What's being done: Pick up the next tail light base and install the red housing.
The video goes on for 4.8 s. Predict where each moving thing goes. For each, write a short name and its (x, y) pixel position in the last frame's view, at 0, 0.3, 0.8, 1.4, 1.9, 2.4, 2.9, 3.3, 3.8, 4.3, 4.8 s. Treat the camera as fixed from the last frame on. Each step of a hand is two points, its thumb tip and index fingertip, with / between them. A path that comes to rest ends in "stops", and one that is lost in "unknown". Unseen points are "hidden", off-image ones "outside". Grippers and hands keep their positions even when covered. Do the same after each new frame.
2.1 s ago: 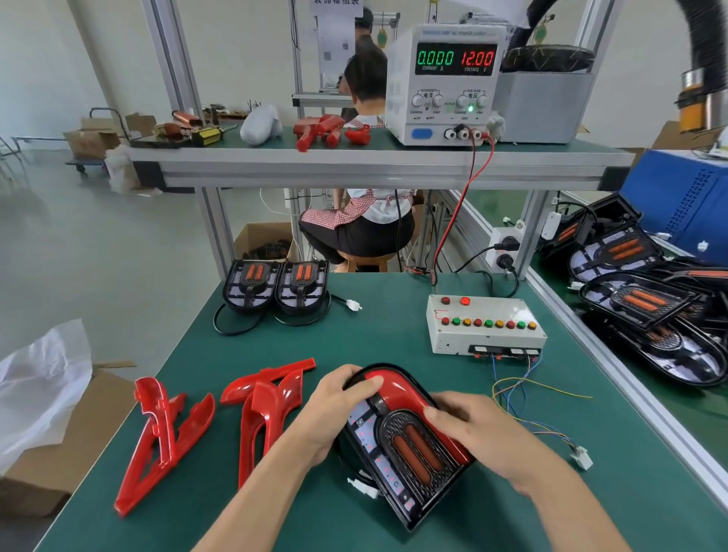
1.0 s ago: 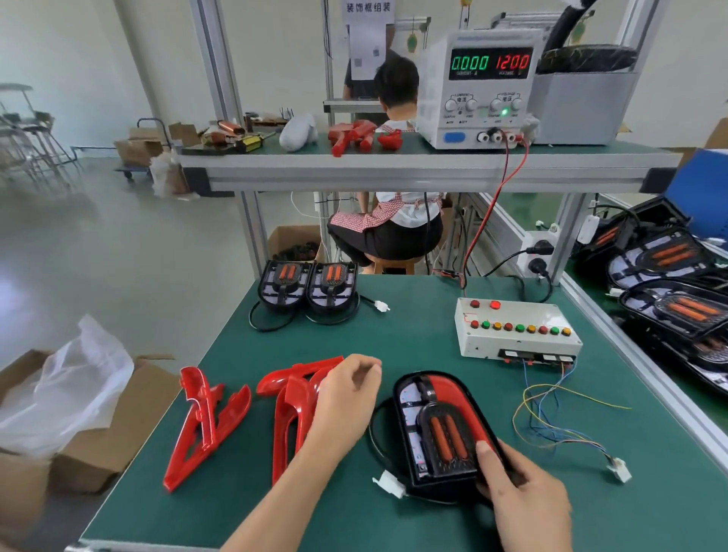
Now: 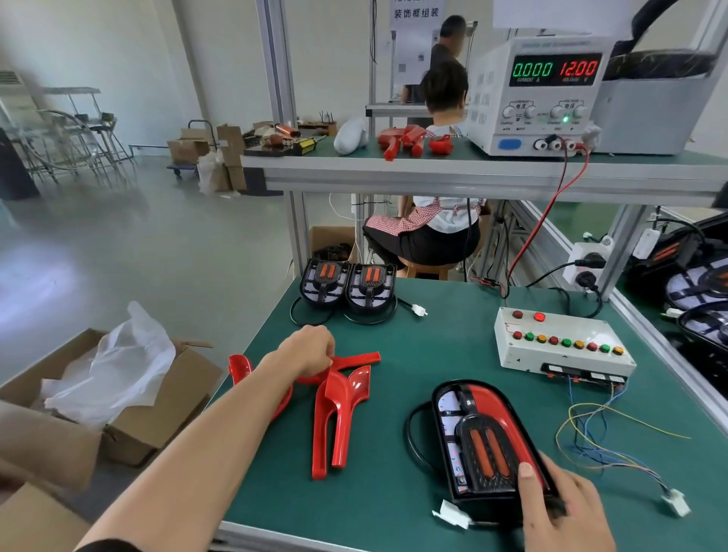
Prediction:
black tail light base with cable: (487, 447) (486, 447) (488, 446) (488, 446) (496, 435) (500, 443) (500, 443) (492, 417) (483, 398) stops
red curved housing piece: (339, 364) (345, 317) (481, 407) (488, 411) (467, 418) (464, 427) (460, 437) (459, 425) (450, 406) stops
left hand: (324, 359)/(328, 360) (328, 326)/(329, 327) (437, 386)/(448, 378) (420, 372)/(424, 361) (453, 379)/(463, 404) (460, 382)/(466, 406) (465, 395)/(467, 404) (446, 382)/(447, 382) (433, 372)/(437, 369) (433, 379)/(434, 372) (435, 365)/(442, 365)
right hand: (522, 470)/(523, 448) (529, 468)/(523, 446) (521, 435)/(509, 438) (484, 434)/(489, 456) (461, 430)/(477, 437) (463, 507)/(481, 489) (474, 503)/(473, 475) (479, 480)/(499, 479) (497, 450)/(479, 439) (489, 457)/(473, 446) (487, 459)/(474, 442)

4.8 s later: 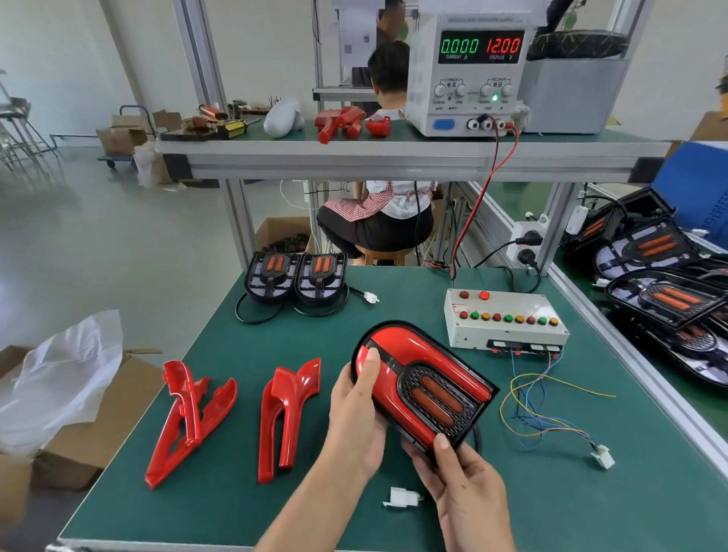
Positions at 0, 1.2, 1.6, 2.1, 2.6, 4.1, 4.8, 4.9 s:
black tail light base with cable: (423, 387) (430, 385) (426, 387) (425, 386) (434, 383) (432, 385) (434, 400) (434, 400)
red curved housing piece: (395, 398) (400, 396) (395, 399) (396, 399) (405, 390) (403, 374) (408, 375) (410, 373)
left hand: (379, 353)/(388, 352) (373, 344)/(394, 351) (364, 345)/(385, 353) (365, 340)/(382, 347) (393, 357)/(408, 362) (412, 365)/(418, 346) (408, 361)/(420, 367) (408, 360)/(420, 364)
right hand: (433, 441)/(421, 425) (435, 443)/(420, 426) (429, 449)/(417, 431) (431, 442)/(417, 427) (436, 441)/(423, 423) (405, 309)/(405, 326) (407, 339)/(411, 345) (408, 339)/(413, 344)

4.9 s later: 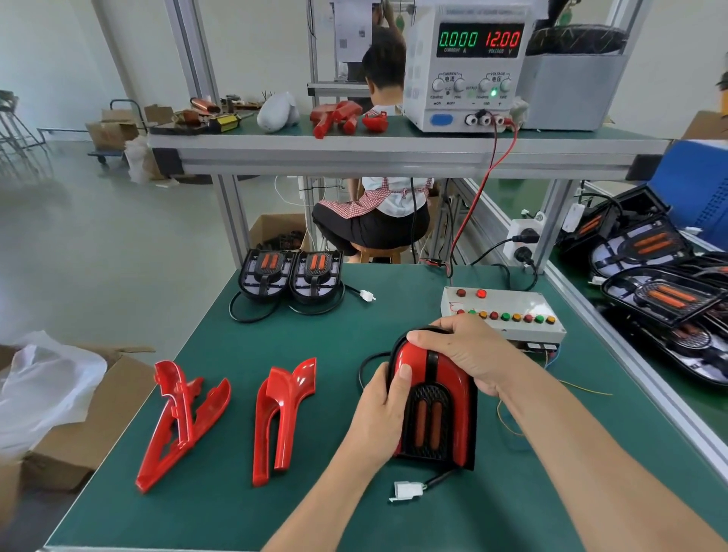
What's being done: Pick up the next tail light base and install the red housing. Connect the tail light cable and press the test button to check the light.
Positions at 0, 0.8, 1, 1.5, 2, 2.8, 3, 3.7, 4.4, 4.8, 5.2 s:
black tail light base with cable: (432, 401) (433, 394) (433, 396) (445, 401) (457, 402) (424, 456) (426, 454) (498, 447) stops
red curved housing piece: (407, 373) (411, 369) (411, 370) (416, 369) (429, 351) (391, 408) (385, 415) (418, 387) stops
white tester connector with colored wires: (601, 456) (601, 456) (601, 456) (601, 456) (601, 456) (601, 456) (601, 456) (601, 456) (611, 448) (612, 416) (588, 397)
left hand: (406, 360)/(417, 363) (404, 380)/(411, 389) (397, 391)/(393, 417) (388, 399)/(407, 390) (362, 367)/(387, 376) outside outside (518, 487)/(518, 479) (610, 437)/(589, 426) (605, 415)/(607, 407) (573, 388)/(594, 389)
right hand: (406, 338)/(410, 343) (425, 326)/(426, 333) (433, 323)/(429, 335) (458, 326)/(453, 332) (491, 338)/(488, 342) (447, 374)/(437, 394) (433, 359)/(433, 380) (546, 468)/(524, 451) (653, 482)/(607, 491) (639, 458)/(627, 467) (603, 411)/(603, 411)

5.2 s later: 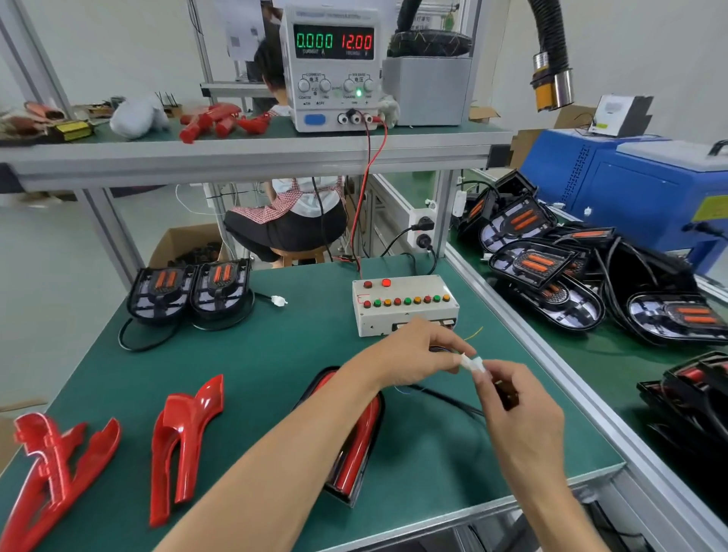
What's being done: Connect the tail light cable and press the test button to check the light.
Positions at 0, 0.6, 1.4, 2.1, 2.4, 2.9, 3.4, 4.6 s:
black tail light base with cable: (347, 438) (347, 438) (347, 438) (347, 438) (347, 438) (325, 430) (376, 417) (428, 358)
red curved housing piece: (323, 384) (323, 384) (323, 384) (323, 384) (323, 384) (306, 417) (357, 414) (401, 368)
white tester connector with colored wires: (468, 362) (460, 364) (461, 368) (464, 380) (464, 381) (424, 435) (502, 409) (502, 409)
left hand: (456, 356)/(473, 353) (447, 359)/(463, 349) (452, 369)/(454, 360) (454, 378)/(451, 370) (455, 393)/(459, 356) (333, 385)/(298, 411) (374, 382)/(352, 410) (364, 333)/(373, 303)
right hand: (476, 372)/(476, 372) (483, 363)/(476, 389) (470, 370)/(462, 372) (474, 381)/(464, 383) (469, 384)/(463, 389) (427, 456)/(421, 439) (406, 440)/(401, 462) (453, 417)/(433, 412)

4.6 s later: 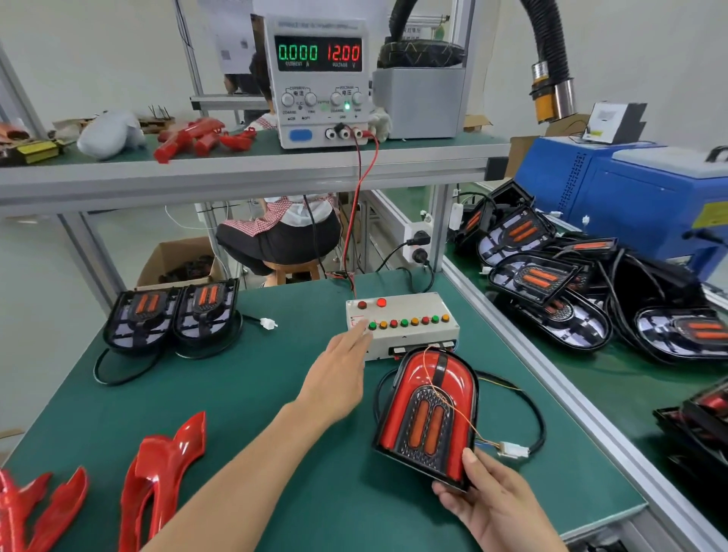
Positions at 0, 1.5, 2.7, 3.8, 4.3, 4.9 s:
left hand: (359, 360)/(368, 327) (363, 348)/(385, 317) (377, 326)/(393, 304) (407, 328)/(438, 312) (400, 333)/(437, 312) (385, 388)/(384, 415)
right hand: (457, 459)/(436, 452) (461, 456)/(442, 449) (463, 456)/(440, 443) (462, 462)/(439, 450) (459, 458)/(436, 448) (448, 458)/(424, 467)

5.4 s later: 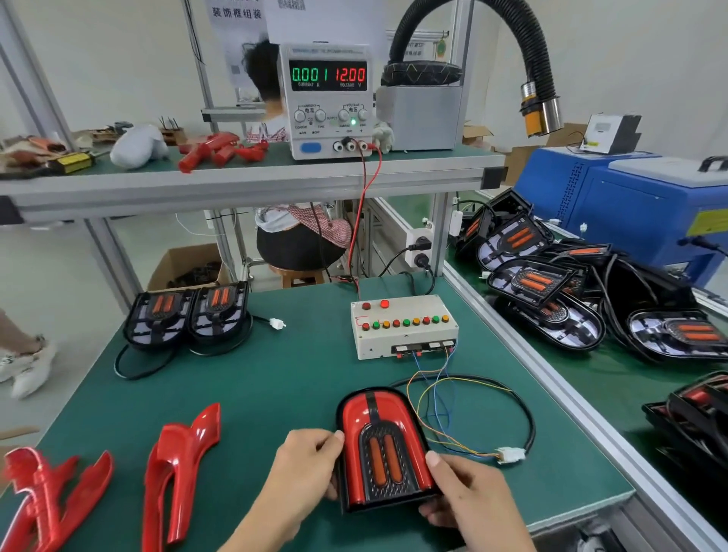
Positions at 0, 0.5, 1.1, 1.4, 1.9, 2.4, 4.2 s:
black tail light base with cable: (384, 447) (388, 449) (401, 457) (401, 457) (401, 457) (401, 457) (274, 453)
red curved housing piece: (354, 448) (357, 447) (368, 469) (368, 469) (368, 469) (368, 469) (237, 451)
white tester connector with colored wires: (506, 455) (502, 454) (480, 402) (475, 394) (482, 399) (472, 382) (428, 485)
left hand: (337, 432)/(325, 465) (336, 419)/(334, 456) (476, 409)/(485, 374) (476, 397)/(477, 383) (479, 396)/(482, 387) (467, 384)/(467, 370) (225, 465)/(251, 455)
right hand: (428, 458)/(416, 465) (502, 477)/(499, 462) (486, 407)/(488, 415) (479, 393)/(493, 416) (484, 402)/(510, 430) (518, 401)/(524, 429) (343, 512)/(304, 514)

